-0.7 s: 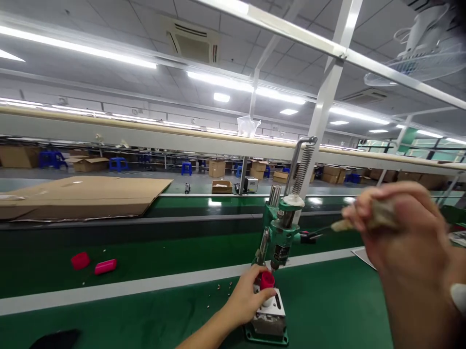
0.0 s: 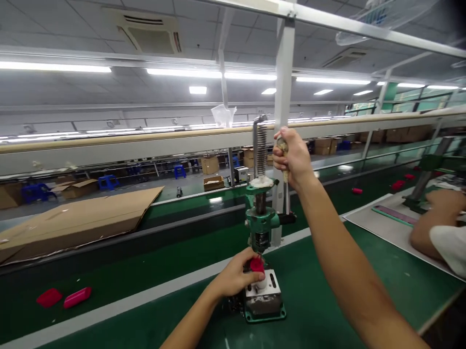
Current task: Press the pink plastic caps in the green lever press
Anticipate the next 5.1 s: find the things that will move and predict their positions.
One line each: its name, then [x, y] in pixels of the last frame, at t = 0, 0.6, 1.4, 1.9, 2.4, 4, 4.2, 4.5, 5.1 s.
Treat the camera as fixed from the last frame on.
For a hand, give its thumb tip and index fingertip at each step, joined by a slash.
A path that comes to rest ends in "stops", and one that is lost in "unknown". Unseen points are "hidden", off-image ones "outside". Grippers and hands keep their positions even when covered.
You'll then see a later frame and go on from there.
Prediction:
press lever with wrapped handle: [285, 176] [290, 174] [285, 176] [285, 176] [286, 175] hidden [313, 276] [291, 254] [290, 179]
pink plastic cap: [256, 265] [224, 238] [102, 283] stops
pink plastic cap: hidden hidden hidden [312, 228] [281, 253] [247, 274] stops
left hand: [265, 278]/[263, 269] [216, 247]/[213, 239] [233, 234]/[231, 227] [245, 249]/[244, 242] [261, 268]/[261, 259] [270, 280]/[271, 266] [269, 279]/[272, 269] [270, 274]/[272, 264] [261, 267]/[258, 255]
right hand: [281, 127]/[278, 137] [292, 121]/[276, 136] [290, 120]/[275, 137] [287, 123]/[276, 138] [284, 126]/[279, 139] unknown

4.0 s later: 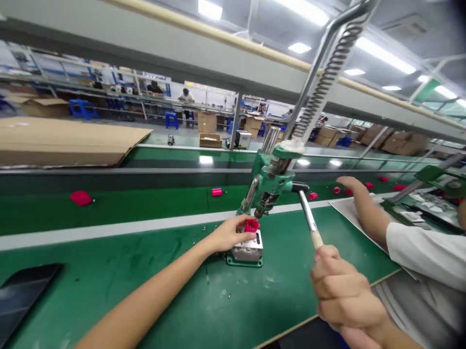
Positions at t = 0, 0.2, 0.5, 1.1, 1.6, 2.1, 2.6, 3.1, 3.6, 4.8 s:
press lever with wrapped handle: hidden [300, 238] [277, 218] [322, 138] [316, 140] stops
pink plastic cap: [251, 226] [249, 227] [253, 224] [255, 222] [222, 205] [227, 197] [203, 201] [62, 207] stops
pink plastic cap: [217, 192] [217, 192] [217, 192] [217, 192] [217, 192] [217, 192] [217, 192] [143, 196] hidden [123, 208]
left hand: [256, 236]/[258, 225] [256, 235]/[258, 228] [260, 230]/[260, 223] [250, 224]/[248, 214] [215, 211]/[212, 201] [205, 189]/[211, 193] [200, 202]/[199, 195] [160, 191]/[154, 187] [124, 149]/[168, 176] unknown

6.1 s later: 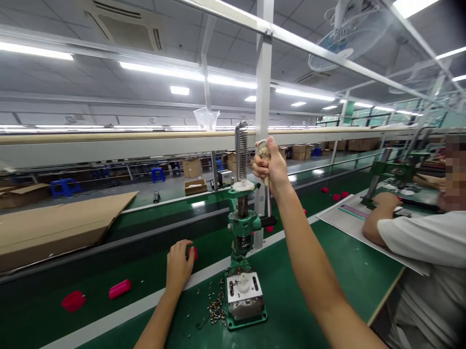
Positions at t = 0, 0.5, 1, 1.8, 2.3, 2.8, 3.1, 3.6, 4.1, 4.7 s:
pink plastic cap: [194, 253] [167, 268] [127, 290] stops
pink plastic cap: hidden hidden hidden [223, 244] [212, 249] [204, 255] [197, 251] [192, 251] [177, 262] [177, 262]
pink plastic cap: hidden hidden hidden hidden [229, 247] [229, 247] [229, 247] [229, 247] [197, 261] [235, 261]
left hand: [196, 248]/[196, 242] [200, 250]/[202, 248] [203, 250]/[201, 257] [210, 255]/[215, 241] [213, 256]/[208, 241] [206, 255]/[205, 248] [202, 252]/[201, 243] [194, 250]/[192, 240] [200, 263]/[200, 259] [239, 264]/[241, 257]

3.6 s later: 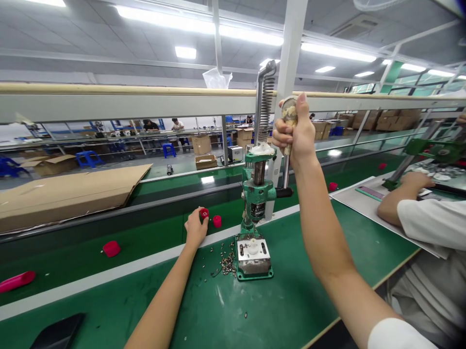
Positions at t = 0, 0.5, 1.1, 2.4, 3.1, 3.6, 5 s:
press lever with wrapped handle: [288, 149] [288, 149] [287, 148] [305, 235] [282, 225] [304, 167] [284, 148]
pink plastic cap: [204, 213] [192, 218] [192, 218] [192, 218] [192, 218] [192, 218] hidden
pink plastic cap: [217, 221] [210, 224] [255, 224] [234, 232] [233, 240] [233, 241] [160, 238]
left hand: [204, 216]/[202, 208] [210, 227]/[210, 224] [248, 229]/[250, 224] [258, 245]/[258, 234] [262, 241]/[262, 233] [259, 243]/[260, 230] [246, 208]/[246, 207]
right hand: [304, 86]/[283, 113] [306, 83]/[285, 116] [306, 82]/[282, 114] [338, 319]/[328, 315] [274, 258]/[272, 255] [345, 94]/[323, 101] [297, 86]/[279, 106]

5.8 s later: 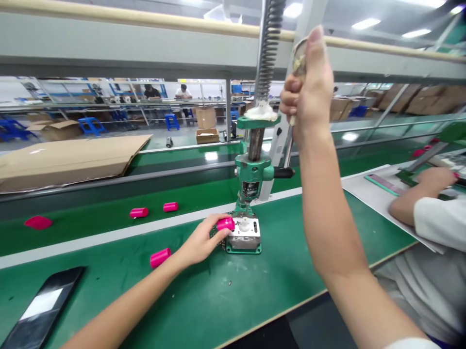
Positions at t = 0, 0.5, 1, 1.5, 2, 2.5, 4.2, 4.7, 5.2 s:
press lever with wrapped handle: [293, 120] [290, 121] [326, 142] [292, 120] [293, 117] [294, 121] hidden [292, 121] [294, 121]
pink plastic cap: [160, 258] [160, 258] [160, 258] [160, 258] [160, 258] [160, 258] [160, 258] [160, 258] [185, 237]
pink plastic cap: [226, 224] [247, 212] [242, 213] [198, 195] [102, 217] stops
pink plastic cap: hidden hidden [226, 195] [226, 195] [230, 185] [254, 204] [224, 219] [186, 198] [159, 211]
left hand: [227, 228]/[229, 217] [249, 220]/[248, 206] [251, 221]/[249, 209] [203, 197]/[202, 191] [228, 196]/[229, 191] [243, 218]/[245, 207] [254, 218]/[251, 204] [201, 202]/[202, 189] [194, 246]/[196, 234]
right hand: [318, 25]/[301, 39] [323, 10]/[298, 42] outside/[346, 121] [331, 12]/[301, 55] [338, 4]/[303, 38] [325, 32]/[312, 25] unknown

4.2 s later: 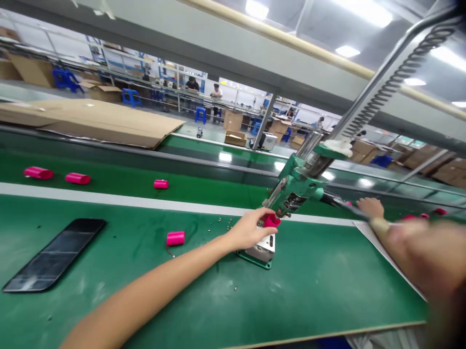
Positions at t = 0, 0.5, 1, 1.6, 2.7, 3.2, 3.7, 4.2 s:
press lever with wrapped handle: hidden [359, 149] [360, 150] [361, 150] [333, 255] [298, 231] [368, 150] [364, 150]
pink plastic cap: [175, 238] [175, 238] [206, 226] [263, 219] [269, 227] [267, 220] [263, 220] [224, 195]
pink plastic cap: [272, 221] [224, 189] [223, 194] stops
left hand: [278, 230]/[276, 215] [224, 197]/[226, 185] [215, 237]/[216, 226] [271, 228]/[271, 220] [276, 237]/[274, 229] [277, 234]/[272, 227] [269, 231]/[264, 222] [221, 201]/[219, 187]

